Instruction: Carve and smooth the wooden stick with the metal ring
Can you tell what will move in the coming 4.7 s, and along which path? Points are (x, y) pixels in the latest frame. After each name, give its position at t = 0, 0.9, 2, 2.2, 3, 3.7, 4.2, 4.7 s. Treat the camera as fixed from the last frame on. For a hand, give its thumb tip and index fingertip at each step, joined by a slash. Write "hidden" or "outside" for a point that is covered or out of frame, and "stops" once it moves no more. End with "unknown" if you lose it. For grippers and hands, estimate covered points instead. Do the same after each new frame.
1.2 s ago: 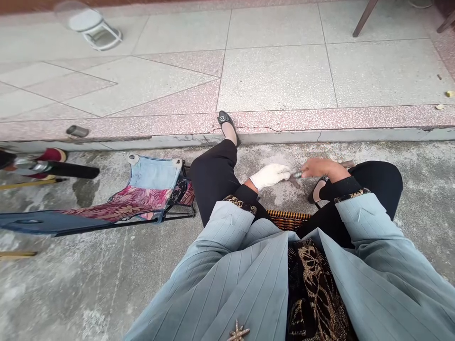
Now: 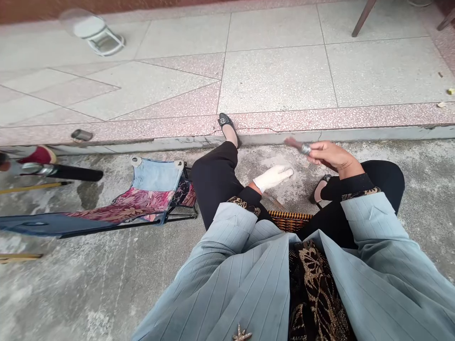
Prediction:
wooden stick with metal ring: (306, 150) (305, 155) (301, 146) (298, 159) (298, 155) (303, 149) (306, 147) (301, 157)
curved brown carving tool: (274, 201) (270, 196) (267, 196) (267, 197) (272, 195) (286, 191) (286, 183) (283, 188)
right hand: (307, 157)/(305, 160) (306, 161)/(304, 163) (299, 149)/(304, 155) (299, 164)/(303, 167) (298, 159)/(302, 164) (303, 153)/(306, 158) (307, 155)/(307, 159) (303, 160)/(308, 165)

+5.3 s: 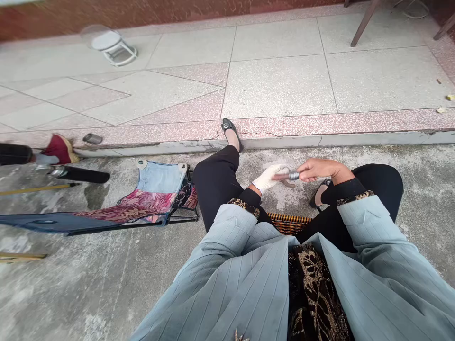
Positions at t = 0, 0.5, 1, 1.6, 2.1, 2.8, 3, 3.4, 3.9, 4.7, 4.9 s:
wooden stick with metal ring: (294, 175) (301, 161) (299, 162) (303, 161) (299, 154) (301, 192) (297, 169) (300, 158) (297, 169) (302, 186) (300, 170)
curved brown carving tool: (287, 185) (284, 191) (281, 197) (274, 200) (277, 198) (280, 196) (275, 196) (282, 189) stops
right hand: (298, 181)/(303, 183) (303, 164)/(308, 168) (301, 167)/(306, 171) (306, 164)/(312, 168) (300, 159)/(299, 164) (303, 197)/(312, 193) (300, 176)/(303, 178) (301, 162)/(308, 166) (298, 176)/(306, 179) (305, 187)/(308, 189) (302, 175)/(301, 178)

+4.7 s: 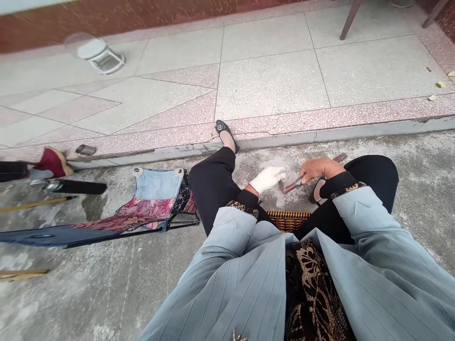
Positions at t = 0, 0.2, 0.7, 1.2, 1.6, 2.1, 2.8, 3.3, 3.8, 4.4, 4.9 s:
wooden stick with metal ring: (299, 182) (296, 166) (296, 162) (301, 146) (297, 152) (293, 160) (293, 166) (288, 157) (296, 181) (299, 153) (297, 151)
curved brown carving tool: (282, 187) (281, 187) (282, 192) (281, 190) (281, 189) (280, 187) (275, 190) hidden hidden (286, 199) (285, 194)
right hand: (302, 183)/(305, 184) (298, 171)/(297, 174) (296, 166)/(300, 166) (301, 147)/(297, 151) (297, 156)/(299, 155) (294, 162)/(291, 165) (296, 170)/(292, 172) (289, 160)/(289, 161) (300, 183)/(299, 183) (298, 156)/(300, 153) (295, 155)/(292, 157)

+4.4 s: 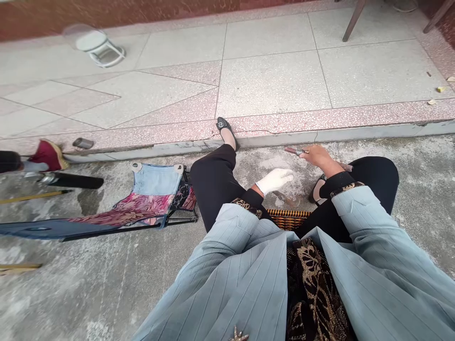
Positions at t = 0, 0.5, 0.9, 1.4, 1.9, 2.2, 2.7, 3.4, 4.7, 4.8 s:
wooden stick with metal ring: (299, 152) (298, 150) (299, 151) (298, 170) (300, 151) (299, 187) (299, 152) (297, 159) (296, 184) (297, 167)
curved brown carving tool: (286, 198) (285, 192) (283, 197) (283, 194) (277, 193) (270, 193) (277, 196) (288, 186) (290, 195) (286, 195)
left hand: (292, 176)/(291, 181) (290, 168)/(288, 175) (295, 177)/(291, 182) (290, 169)/(287, 174) (293, 174)/(290, 179) (289, 174)/(288, 178) (294, 178)/(289, 183) (287, 166)/(286, 172) (290, 171)/(287, 176) (291, 170)/(288, 176)
right hand: (299, 156)/(301, 153) (297, 154)/(293, 156) (297, 152)/(299, 150) (301, 174)/(295, 175) (299, 152)/(300, 150) (301, 187)/(303, 187) (298, 154)/(299, 155) (298, 164)/(293, 164) (302, 186)/(299, 187) (300, 172)/(294, 171)

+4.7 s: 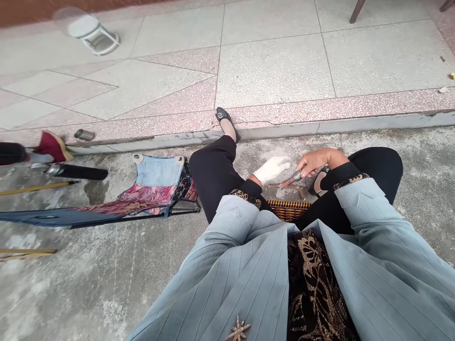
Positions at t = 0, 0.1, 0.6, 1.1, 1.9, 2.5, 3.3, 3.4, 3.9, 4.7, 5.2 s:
wooden stick with metal ring: (296, 176) (298, 159) (296, 151) (298, 155) (298, 168) (304, 134) (294, 171) (293, 170) (300, 137) (300, 139) (300, 156)
curved brown carving tool: (290, 187) (285, 186) (284, 189) (279, 187) (285, 188) (280, 184) (268, 186) (266, 186) hidden hidden hidden
left hand: (290, 163)/(287, 168) (292, 161)/(288, 167) (296, 169)/(290, 175) (292, 160)/(289, 167) (295, 165)/(288, 172) (296, 164)/(292, 173) (285, 156)/(282, 163) (286, 156)/(282, 162) (296, 170)/(292, 176) (294, 163)/(290, 169) (292, 168)/(288, 174)
right hand: (302, 178)/(299, 178) (300, 163)/(294, 163) (296, 155)/(299, 154) (300, 158)/(298, 160) (299, 170)/(310, 169) (303, 136)/(306, 144) (295, 172)/(306, 173) (295, 170)/(304, 173) (299, 136)/(302, 144) (297, 140)/(302, 148) (299, 161)/(309, 163)

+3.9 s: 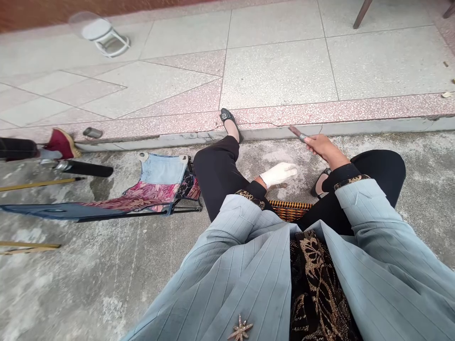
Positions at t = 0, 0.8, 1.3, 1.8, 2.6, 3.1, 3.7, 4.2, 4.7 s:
wooden stick with metal ring: (303, 138) (302, 140) (302, 158) (297, 149) (296, 178) (309, 138) (296, 155) (302, 145) (298, 147)
left hand: (298, 171)/(294, 177) (296, 164)/(293, 170) (295, 169)/(290, 175) (295, 162)/(292, 169) (293, 166)/(291, 171) (296, 169)/(291, 174) (291, 159)/(286, 165) (296, 167)/(290, 172) (291, 159)/(287, 165)
right hand: (302, 138)/(304, 145) (300, 140)/(304, 149) (301, 162)/(312, 164) (297, 151)/(305, 158) (300, 179)/(306, 179) (309, 141)/(312, 146) (299, 159)/(302, 164) (302, 148)/(307, 152) (299, 154)/(306, 158)

